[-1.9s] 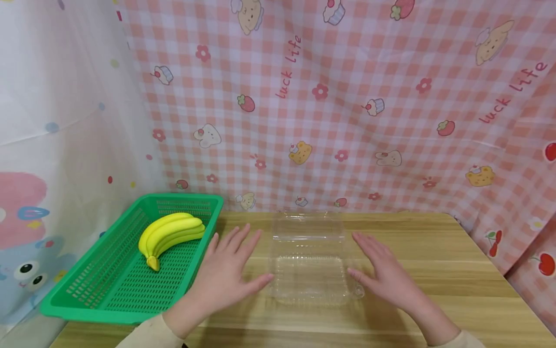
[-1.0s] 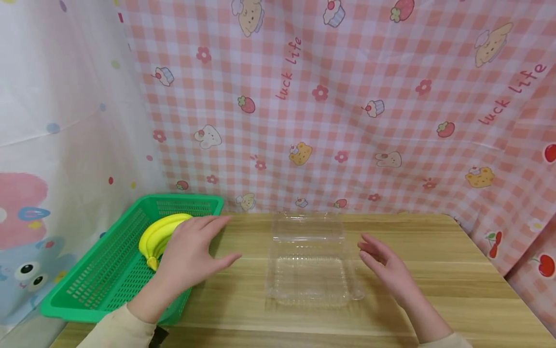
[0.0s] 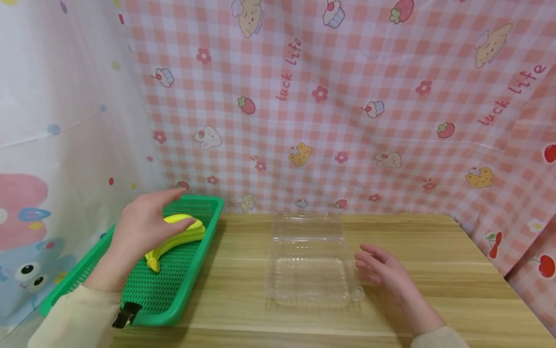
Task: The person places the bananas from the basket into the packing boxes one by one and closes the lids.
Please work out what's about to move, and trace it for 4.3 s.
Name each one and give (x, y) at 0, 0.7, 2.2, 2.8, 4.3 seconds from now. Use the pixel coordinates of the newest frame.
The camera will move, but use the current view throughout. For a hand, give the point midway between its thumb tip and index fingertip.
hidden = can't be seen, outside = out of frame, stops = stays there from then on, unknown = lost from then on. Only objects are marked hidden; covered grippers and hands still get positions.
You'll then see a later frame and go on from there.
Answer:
left hand: (193, 204) (190, 195) (191, 208) (191, 214) (192, 226)
right hand: (356, 246) (351, 252) (347, 256) stops

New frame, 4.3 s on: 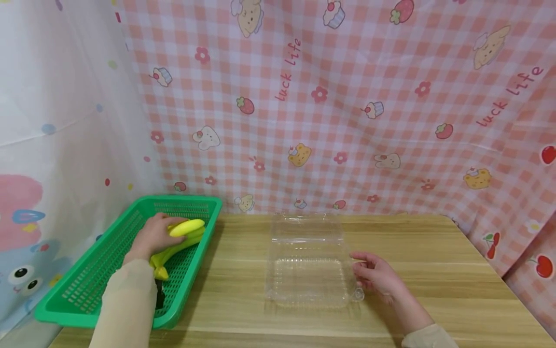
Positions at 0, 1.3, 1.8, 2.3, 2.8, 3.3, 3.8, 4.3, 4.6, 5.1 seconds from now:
yellow banana bunch: (176, 242) (176, 219) (179, 208) (196, 200) (223, 203) (258, 214) (294, 232) (312, 254) (316, 263) (319, 271)
left hand: (190, 227) (186, 209) (187, 202) (204, 196) (232, 201) (267, 215) (298, 231) (317, 251) (321, 260) (325, 269)

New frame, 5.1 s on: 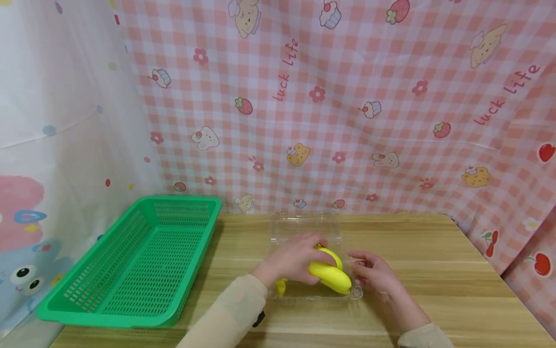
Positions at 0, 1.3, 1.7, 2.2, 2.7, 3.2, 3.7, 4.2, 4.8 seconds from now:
left hand: (323, 267) (320, 265) (314, 259) (294, 239) (270, 223) (260, 220) (262, 220) stops
right hand: (345, 256) (346, 256) (348, 254) (352, 246) (351, 234) (350, 228) (350, 224) (342, 223) (339, 220)

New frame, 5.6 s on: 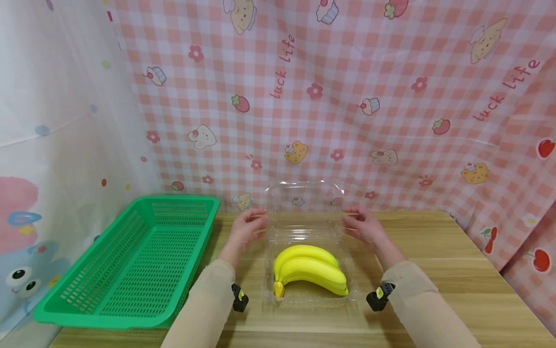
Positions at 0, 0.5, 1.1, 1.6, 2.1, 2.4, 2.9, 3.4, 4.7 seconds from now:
clear plastic clamshell box: (308, 246) (307, 248) (308, 253) (308, 264) (310, 267) stops
left hand: (266, 214) (265, 216) (263, 226) (263, 237) (263, 247) (263, 252) (262, 257) stops
right hand: (338, 213) (342, 216) (343, 224) (346, 237) (349, 246) (349, 252) (349, 256) stops

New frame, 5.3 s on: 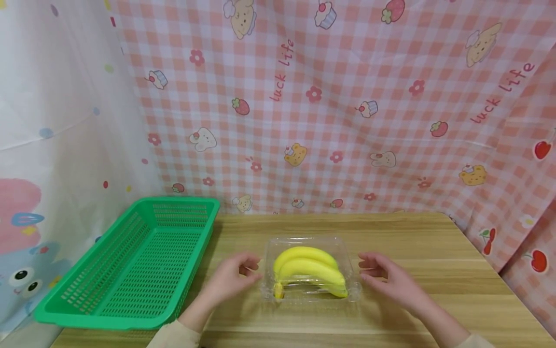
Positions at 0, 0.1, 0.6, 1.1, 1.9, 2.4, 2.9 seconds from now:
left hand: (260, 266) (260, 268) (262, 274) (266, 278) stops
right hand: (354, 262) (354, 263) (354, 270) (352, 273) (346, 281) stops

